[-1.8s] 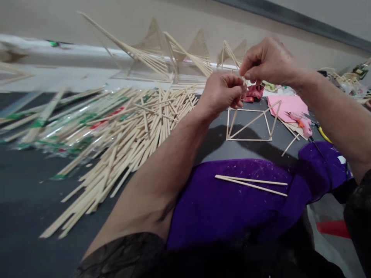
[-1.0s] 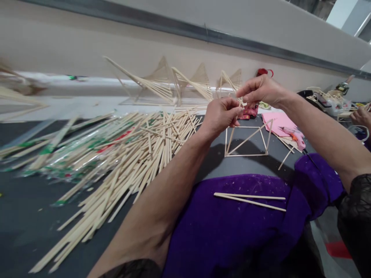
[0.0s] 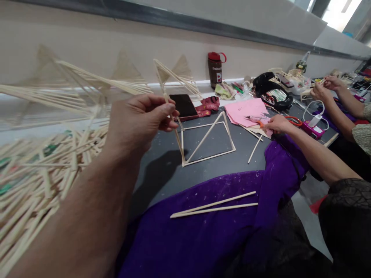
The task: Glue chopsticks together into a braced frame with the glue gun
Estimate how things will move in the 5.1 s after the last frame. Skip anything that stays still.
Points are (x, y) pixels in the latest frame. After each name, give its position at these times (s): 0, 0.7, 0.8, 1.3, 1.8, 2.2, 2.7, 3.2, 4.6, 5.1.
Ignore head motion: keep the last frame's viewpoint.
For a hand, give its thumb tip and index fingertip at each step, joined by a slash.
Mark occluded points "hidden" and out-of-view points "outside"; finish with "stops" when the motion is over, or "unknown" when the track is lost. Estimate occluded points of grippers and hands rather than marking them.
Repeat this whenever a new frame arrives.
pink glue gun: (264, 121) (254, 87) (244, 83) (208, 64) (204, 75) (201, 76) (201, 75) (202, 77) (259, 115) (254, 115)
left hand: (176, 109)/(176, 106) (173, 109)/(176, 105) (173, 109)/(174, 106) (173, 109)/(171, 108) (174, 112)/(174, 114) (174, 112)/(175, 114) (175, 112)/(174, 115) (174, 111)/(174, 115) (175, 109)/(173, 109) (174, 110)/(171, 111)
right hand: (263, 129)/(270, 131) (252, 96)/(253, 97) (243, 88)/(243, 90) (206, 75)/(212, 79) (203, 82)/(209, 87) (203, 82)/(211, 90) (203, 84)/(212, 93) (205, 85)/(212, 94) (259, 117)/(261, 121) (202, 98)/(200, 100)

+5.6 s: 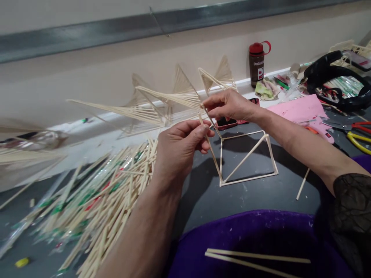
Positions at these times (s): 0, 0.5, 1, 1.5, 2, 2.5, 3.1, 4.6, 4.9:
left hand: (215, 128)/(210, 126) (212, 127)/(211, 126) (213, 127)/(210, 126) (213, 123)/(209, 128) (216, 124)/(210, 128) stops
right hand: (209, 117)/(206, 113) (206, 114)/(207, 114) (207, 117)/(204, 119) stops

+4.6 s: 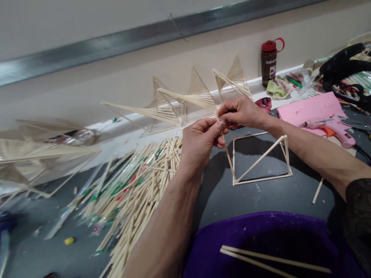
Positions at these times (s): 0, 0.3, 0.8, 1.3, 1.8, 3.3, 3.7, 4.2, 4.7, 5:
left hand: (231, 119)/(224, 127) (231, 120)/(224, 127) (229, 123)/(225, 130) (227, 123)/(224, 129) (228, 124)/(225, 129) (232, 116)/(225, 126) (232, 116)/(225, 126) (230, 120)/(227, 128) (236, 178)/(237, 178) (237, 183)/(241, 180)
right hand: (220, 120)/(219, 121) (220, 120)/(218, 121) (225, 120)/(219, 122) (218, 112)/(208, 112) (218, 112)/(212, 115) (217, 109)/(218, 116) (218, 109)/(219, 115) stops

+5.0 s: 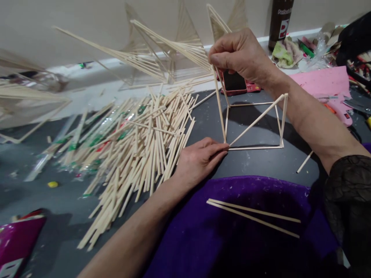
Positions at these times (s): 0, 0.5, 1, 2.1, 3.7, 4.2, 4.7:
left hand: (225, 150)/(230, 148) (225, 149)/(229, 149) (224, 149)/(228, 149) (207, 130)/(210, 129) (212, 78)/(201, 59) (211, 76)/(204, 65) (204, 69)/(194, 58)
right hand: (213, 60)/(209, 67) (211, 60)/(208, 68) (210, 61)/(208, 67) (208, 63)/(209, 71) (205, 73)/(219, 84) (213, 82)/(218, 88) unknown

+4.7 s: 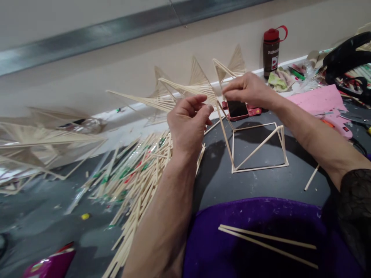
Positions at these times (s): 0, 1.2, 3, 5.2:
pair of wooden chopsticks: (268, 242) (270, 232) (178, 190) (255, 195)
left hand: (212, 106)/(205, 99) (234, 165)/(230, 179) (153, 153)/(156, 174) (258, 165)/(259, 182)

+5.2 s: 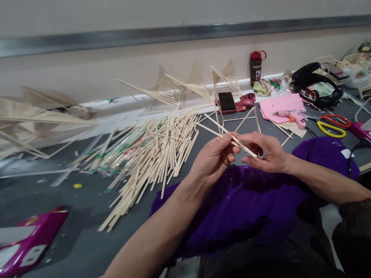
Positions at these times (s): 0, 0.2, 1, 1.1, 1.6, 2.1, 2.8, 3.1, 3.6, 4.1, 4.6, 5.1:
pair of wooden chopsticks: (230, 139) (230, 143) (254, 133) (257, 130) (251, 134) (251, 135) (261, 124) (251, 143) (222, 125) (214, 91) (213, 84) (205, 81)
right hand: (241, 160)/(233, 143) (244, 160)/(232, 159) (249, 133)/(247, 133) (252, 127)/(247, 128) (243, 122)/(254, 133) (243, 123)/(256, 133) (269, 108)/(267, 110) (275, 139)/(275, 146) (268, 141)/(265, 148) (298, 115)/(298, 119) (297, 120)/(298, 124) unknown

